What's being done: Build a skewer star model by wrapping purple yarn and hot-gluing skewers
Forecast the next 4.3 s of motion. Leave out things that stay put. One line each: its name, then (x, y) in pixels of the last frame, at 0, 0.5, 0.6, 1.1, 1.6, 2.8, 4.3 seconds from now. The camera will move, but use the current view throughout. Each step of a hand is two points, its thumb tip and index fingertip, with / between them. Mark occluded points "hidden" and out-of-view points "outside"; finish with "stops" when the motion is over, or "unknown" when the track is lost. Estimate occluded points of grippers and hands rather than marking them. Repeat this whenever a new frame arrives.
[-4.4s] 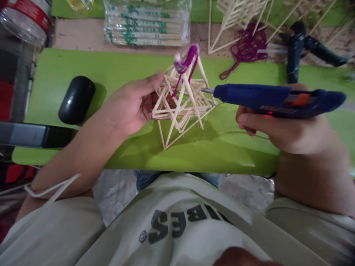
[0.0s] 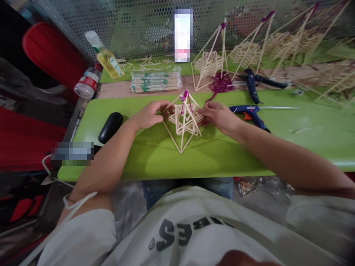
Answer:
right hand: (192, 111)/(207, 111) (189, 113)/(202, 112) (189, 112)/(201, 111) (192, 109)/(201, 110) (196, 107)/(202, 108) (215, 124)/(196, 116) (204, 126)/(192, 119)

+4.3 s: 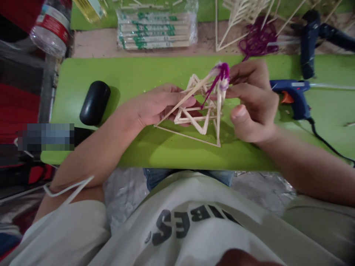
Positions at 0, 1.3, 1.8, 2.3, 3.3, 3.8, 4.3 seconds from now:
blue hot glue gun: (292, 92) (292, 92) outside (280, 165) (236, 149) (235, 150) (227, 155)
left hand: (199, 99)/(190, 105) (188, 92)/(193, 95) (191, 96)/(189, 100) (192, 95)/(191, 102) (197, 101)/(194, 110) (197, 96)/(192, 109) (199, 94)/(193, 107)
right hand: (232, 112)/(211, 99) (282, 103)/(303, 103) (320, 123)/(321, 118) (236, 163)/(242, 154) (212, 154)/(220, 151) (211, 154)/(221, 150) (179, 141)/(198, 128)

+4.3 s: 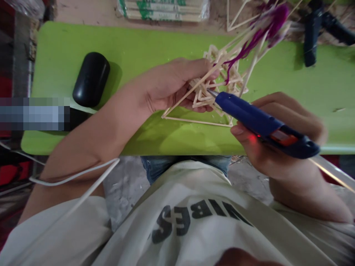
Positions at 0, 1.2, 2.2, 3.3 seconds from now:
blue hot glue gun: (264, 126) (251, 128) (251, 128) (251, 131)
right hand: (206, 115)/(223, 103) (220, 135)/(242, 132) (221, 135)/(245, 138) (225, 138)/(244, 139)

